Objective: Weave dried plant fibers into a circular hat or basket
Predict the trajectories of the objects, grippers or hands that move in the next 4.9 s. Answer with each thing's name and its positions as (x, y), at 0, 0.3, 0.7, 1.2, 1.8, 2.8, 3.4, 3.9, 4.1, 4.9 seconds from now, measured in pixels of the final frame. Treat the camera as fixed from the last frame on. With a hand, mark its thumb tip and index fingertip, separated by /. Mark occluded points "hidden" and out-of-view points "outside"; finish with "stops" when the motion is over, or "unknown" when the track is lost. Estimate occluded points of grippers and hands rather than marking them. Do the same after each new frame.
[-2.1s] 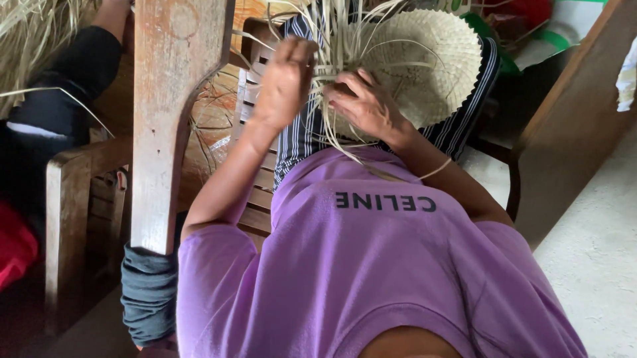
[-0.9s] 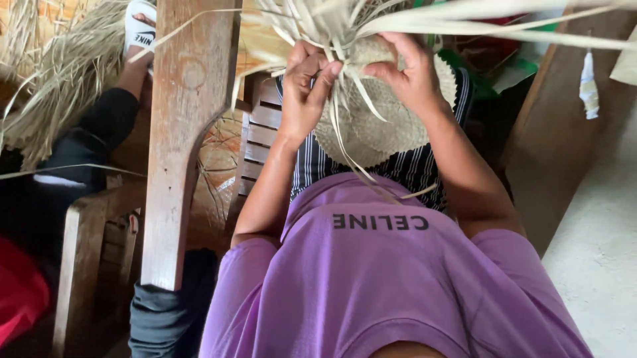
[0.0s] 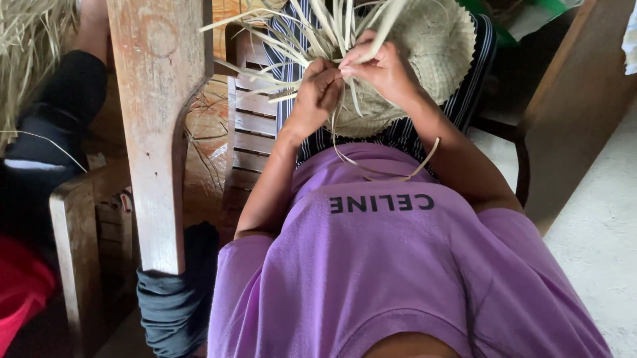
partly woven straw hat with loose strands: (353, 75) (350, 75) (348, 78) (344, 78) (338, 73) (342, 82) (337, 87) (338, 93) (341, 93) (343, 93)
left hand: (342, 79)/(344, 84) (336, 86)/(339, 93) (334, 80)/(338, 86) (331, 81)/(334, 89) (343, 84)/(325, 92) (342, 92)/(337, 98) (331, 87)/(332, 98) (327, 93)/(327, 104) (337, 102)/(328, 115) (338, 98)/(342, 96)
right hand: (343, 71)/(342, 66) (335, 75)/(337, 69) (337, 94)/(338, 85) (341, 83)/(343, 74) (332, 63)/(331, 63) (338, 70)/(337, 75) (338, 111)/(330, 112) (338, 109)/(332, 112) (341, 110)/(342, 107) (345, 80)/(339, 84)

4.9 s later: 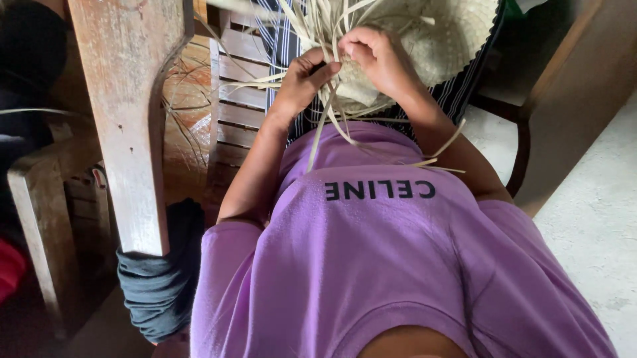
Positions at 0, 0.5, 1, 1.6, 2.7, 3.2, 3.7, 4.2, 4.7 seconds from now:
partly woven straw hat with loose strands: (346, 62) (349, 65) (349, 68) (351, 64) (340, 75) (345, 66) (343, 61) (333, 71) (336, 70)
left hand: (341, 67)/(345, 66) (340, 62)/(328, 76) (342, 61)/(327, 75) (334, 51)/(332, 66) (333, 83)/(331, 73) (359, 59)/(343, 66) (313, 31)/(316, 34) (332, 63)/(319, 59) (310, 56)/(310, 59)
right hand: (349, 46)/(342, 51) (344, 40)/(358, 36) (339, 52)/(345, 49) (344, 55)/(344, 58) (343, 74)/(337, 66) (334, 95)/(344, 61) (333, 71)/(331, 62) (331, 78)/(332, 74) (345, 79)/(342, 60)

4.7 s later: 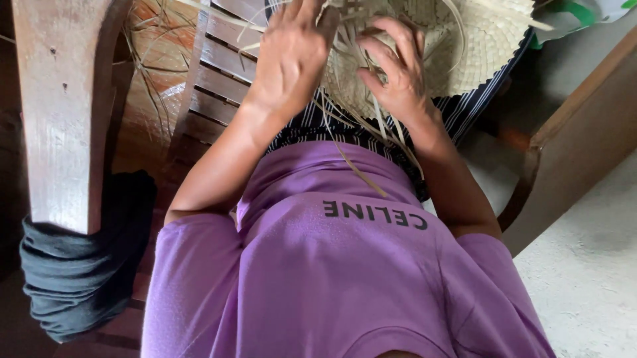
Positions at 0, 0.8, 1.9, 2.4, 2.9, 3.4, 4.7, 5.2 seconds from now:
partly woven straw hat with loose strands: (353, 48) (350, 49) (347, 37) (348, 45) (351, 43) (358, 43) (367, 47) (360, 48)
left hand: (330, 19)/(327, 25) (317, 33)/(329, 29) (334, 51)/(337, 33) (330, 45)/(335, 47) (334, 40)/(338, 44) (347, 50)/(352, 43) (349, 52)/(342, 65) (360, 67)/(348, 73)
right hand: (358, 65)/(362, 39) (340, 81)/(349, 55) (352, 37)/(347, 32) (342, 55)/(346, 53) (350, 61)/(350, 43) (356, 41)/(355, 35) (372, 44)/(377, 32) (353, 39)/(363, 37)

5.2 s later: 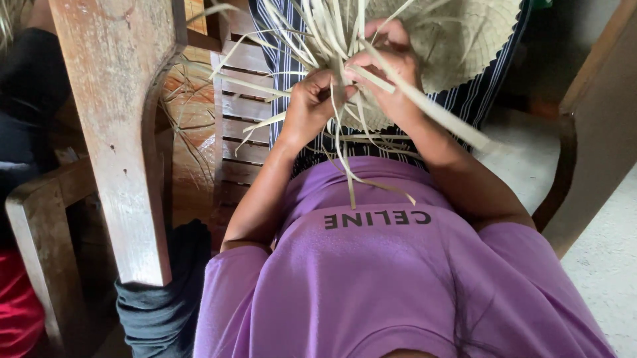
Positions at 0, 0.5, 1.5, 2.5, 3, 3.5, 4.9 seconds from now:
partly woven straw hat with loose strands: (350, 76) (352, 75) (352, 79) (354, 82) (348, 76) (349, 80) (338, 90)
left hand: (355, 92)/(346, 100) (348, 92)/(350, 94) (353, 93)/(344, 104) (357, 92)/(350, 95) (349, 89)/(349, 98) (336, 78)/(303, 32) (330, 90)/(311, 85)
right hand: (342, 70)/(350, 66) (335, 115)/(342, 109) (350, 70)/(355, 62) (355, 115)/(346, 123) (359, 87)/(347, 70) (354, 91)/(356, 94) (342, 124)/(335, 118)

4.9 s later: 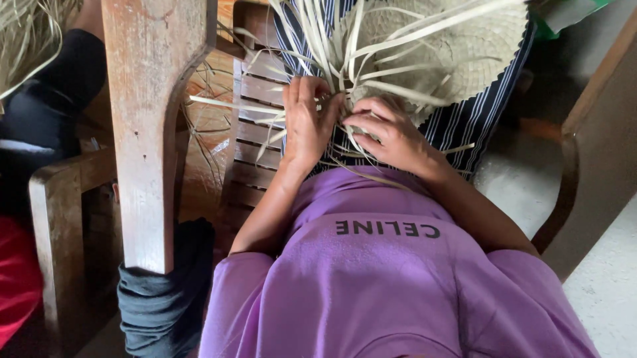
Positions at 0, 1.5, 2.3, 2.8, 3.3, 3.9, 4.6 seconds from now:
partly woven straw hat with loose strands: (350, 97) (360, 84) (361, 83) (364, 80) (361, 80) (356, 83) (356, 80)
left hand: (342, 98)/(325, 91) (342, 98)/(345, 83) (348, 89)/(347, 86) (351, 91)/(355, 87) (355, 93)/(358, 86) (351, 98)/(349, 93) (356, 101)/(353, 100)
right hand: (352, 130)/(346, 123) (377, 95)/(378, 54) (361, 105)/(370, 63) (368, 93)/(365, 71) (360, 100)/(352, 98) (356, 94)/(349, 90) (361, 83)/(359, 83)

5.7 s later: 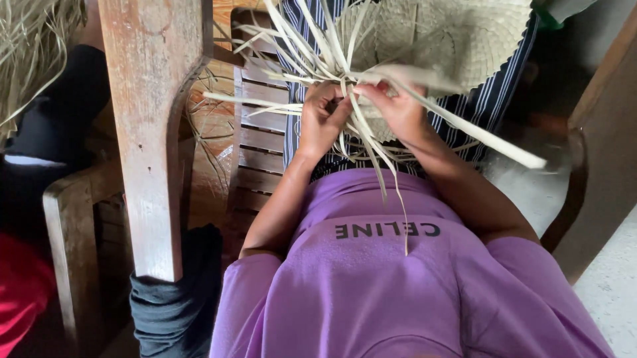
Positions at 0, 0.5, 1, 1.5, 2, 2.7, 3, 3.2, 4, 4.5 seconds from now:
partly woven straw hat with loose strands: (353, 92) (361, 95) (361, 96) (370, 87) (384, 82) (392, 74) (387, 70) (383, 69) (370, 71) (367, 74)
left hand: (352, 98)/(348, 109) (361, 101)/(351, 113) (364, 102)/(353, 118) (371, 90)/(358, 105) (382, 80)/(362, 98) (383, 74)/(362, 88) (379, 57)/(369, 71) (374, 49)/(367, 74) (373, 65)/(365, 74) (367, 77)/(375, 65)
right hand: (359, 89)/(369, 75) (364, 91)/(373, 90) (364, 92)/(363, 88) (382, 78)/(375, 80) (380, 81)/(373, 74) outside (410, 44)/(406, 43) (394, 59)/(384, 49) (384, 75)/(374, 72) (376, 68)/(378, 57)

